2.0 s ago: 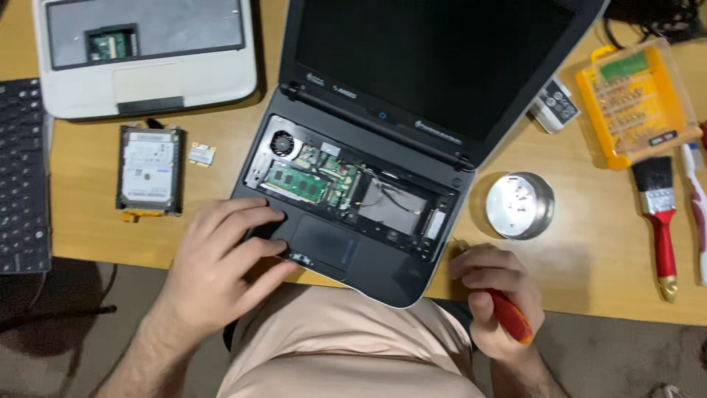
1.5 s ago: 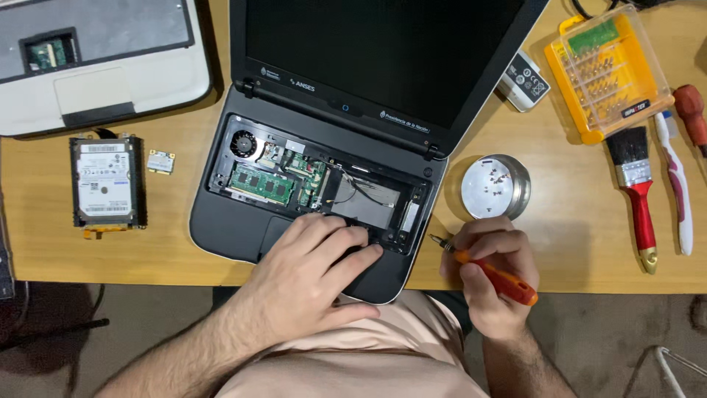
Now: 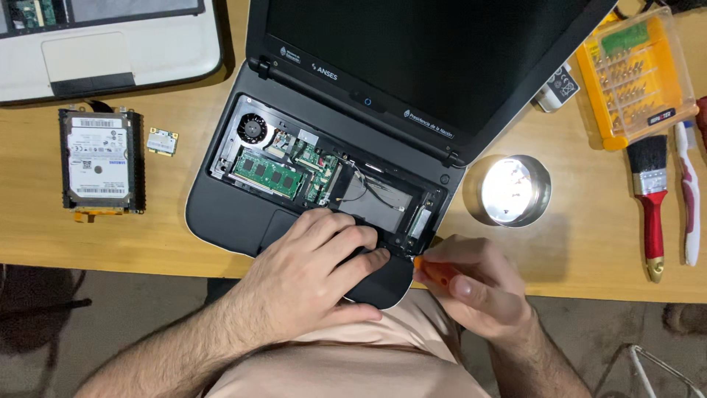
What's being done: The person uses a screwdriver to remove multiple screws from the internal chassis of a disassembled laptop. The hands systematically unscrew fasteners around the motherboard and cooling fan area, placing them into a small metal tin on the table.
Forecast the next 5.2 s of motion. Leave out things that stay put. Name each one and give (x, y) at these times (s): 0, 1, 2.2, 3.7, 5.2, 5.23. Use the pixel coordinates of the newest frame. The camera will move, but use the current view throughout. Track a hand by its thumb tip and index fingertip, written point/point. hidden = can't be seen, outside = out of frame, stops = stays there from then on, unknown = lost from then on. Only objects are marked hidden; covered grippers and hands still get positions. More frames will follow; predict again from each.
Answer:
red and orange bit screwdriver: (437, 273) (434, 269) (424, 268) (440, 265) stops
right hand: (457, 286)/(430, 260) (420, 265)/(440, 259) (452, 299)/(437, 284) (459, 272)/(454, 257) (467, 275)/(461, 264) (471, 275)/(462, 269)

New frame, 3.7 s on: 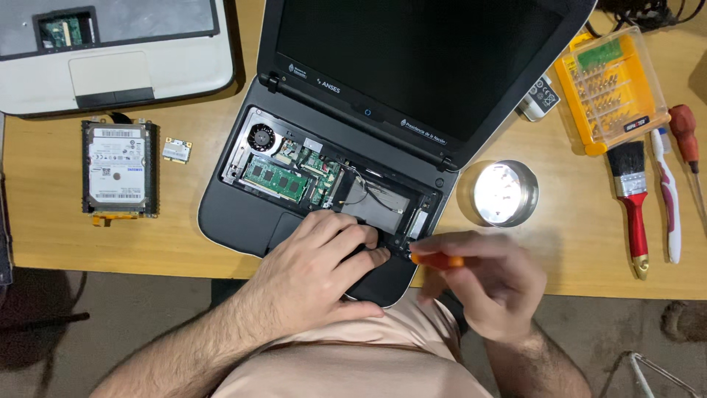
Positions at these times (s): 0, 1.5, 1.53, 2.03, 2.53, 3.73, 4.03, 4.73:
red and orange bit screwdriver: (435, 260) (436, 260) (437, 260) (434, 261) (433, 262) (457, 240) (464, 263) (414, 271)
left hand: (384, 314)/(379, 253) (383, 314)/(379, 253) (383, 314)/(379, 253) (383, 315)/(379, 252) (385, 314)/(379, 253) (384, 245)/(381, 243) (382, 249)/(371, 249) (379, 247)/(357, 261)
right hand: (453, 266)/(448, 252) (461, 269)/(455, 259) (464, 269)/(455, 263) (450, 284)/(447, 266) (440, 274)/(447, 251) (499, 232)/(504, 227) (449, 257)/(461, 243) (377, 262)/(379, 259)

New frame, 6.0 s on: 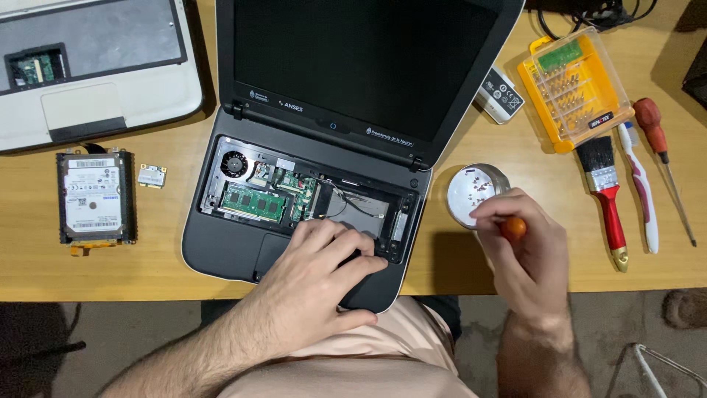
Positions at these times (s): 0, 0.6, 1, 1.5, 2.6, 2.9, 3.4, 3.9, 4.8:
red and orange bit screwdriver: (513, 228) (442, 208) (442, 218) (434, 230) (409, 211) (416, 219) (412, 223) (419, 229) (416, 214)
open black laptop: (329, 145) (323, 160) stops
left hand: (375, 322)/(381, 265) (370, 270)/(362, 251) (380, 221)/(367, 208) (381, 220)/(365, 208) (386, 215)/(393, 204) (403, 228)/(416, 221) (408, 235)/(397, 222) (411, 234)/(409, 217) (408, 228)/(406, 219)
right hand: (486, 222)/(473, 218) (412, 222)/(421, 211) (412, 233)/(423, 216) (404, 246)/(418, 223) (431, 222)/(413, 217) (428, 222)/(414, 212) (422, 226)/(411, 222) (416, 231)/(408, 220) (425, 219)/(413, 207)

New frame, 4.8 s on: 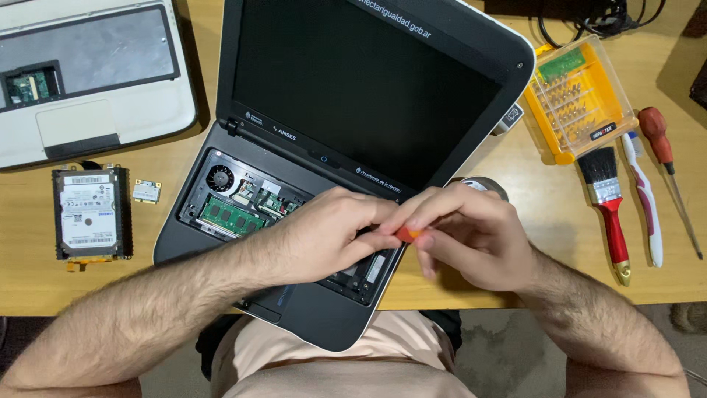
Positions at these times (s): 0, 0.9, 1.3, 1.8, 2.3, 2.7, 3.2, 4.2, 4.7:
red and orange bit screwdriver: (410, 234) (410, 246) (410, 253) (411, 233) (426, 223) (421, 227) (420, 235) (398, 236) (403, 236)
left hand: (403, 246)/(401, 236) (405, 251)/(395, 234) (408, 255)/(391, 238) (393, 246)/(381, 237) (376, 242)/(381, 223) (380, 246)/(373, 229) (369, 234)/(363, 234) (373, 229)/(363, 233) (374, 229)/(365, 231)
right hand: (418, 241)/(405, 230) (411, 255)/(397, 249) (409, 263)/(400, 252) (418, 248)/(394, 216) (411, 232)/(401, 208) (406, 236)/(396, 213) (406, 247)/(397, 228) (416, 255)/(405, 252) (426, 251)/(416, 248)

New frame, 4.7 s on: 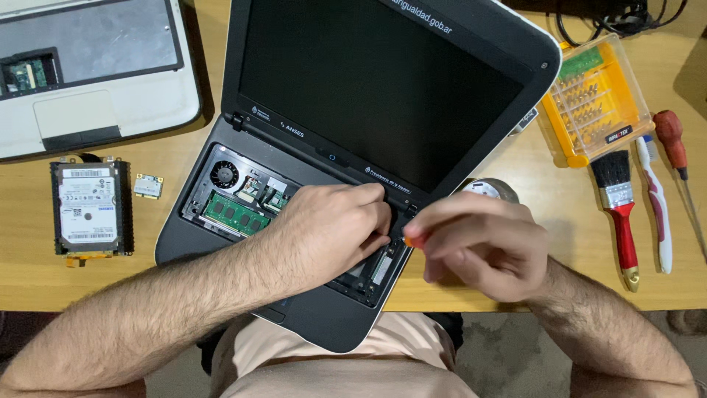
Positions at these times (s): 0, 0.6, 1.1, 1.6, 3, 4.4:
red and orange bit screwdriver: (415, 240) (413, 238) (419, 242) (422, 237) (466, 211) (440, 244)
left hand: (383, 229)/(373, 232) (383, 229)/(372, 231) (380, 231)/(372, 232) (378, 232)/(372, 232) (396, 239)/(389, 224) (407, 251)/(384, 245)
right hand: (439, 255)/(429, 253) (433, 258)/(425, 248) (415, 253)/(399, 228) (412, 249)/(400, 224) (462, 219)/(475, 191) (426, 245)/(420, 236)

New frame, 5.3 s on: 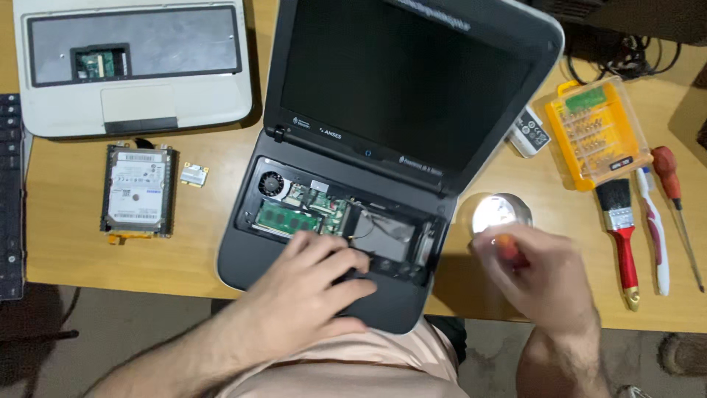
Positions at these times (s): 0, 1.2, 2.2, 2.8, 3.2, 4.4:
red and orange bit screwdriver: (509, 250) (394, 264) (367, 251) (364, 250) (363, 248) (352, 246)
left hand: (365, 332)/(371, 286) (339, 281)/(320, 259) (338, 276)/(313, 264) (338, 275)/(313, 263) (337, 275)/(316, 261) (353, 266)/(374, 249)
right hand: (477, 252)/(478, 248) (379, 274)/(369, 248) (347, 270)/(349, 236) (345, 272)/(342, 240) (351, 261)/(349, 246) (349, 261)/(338, 249)

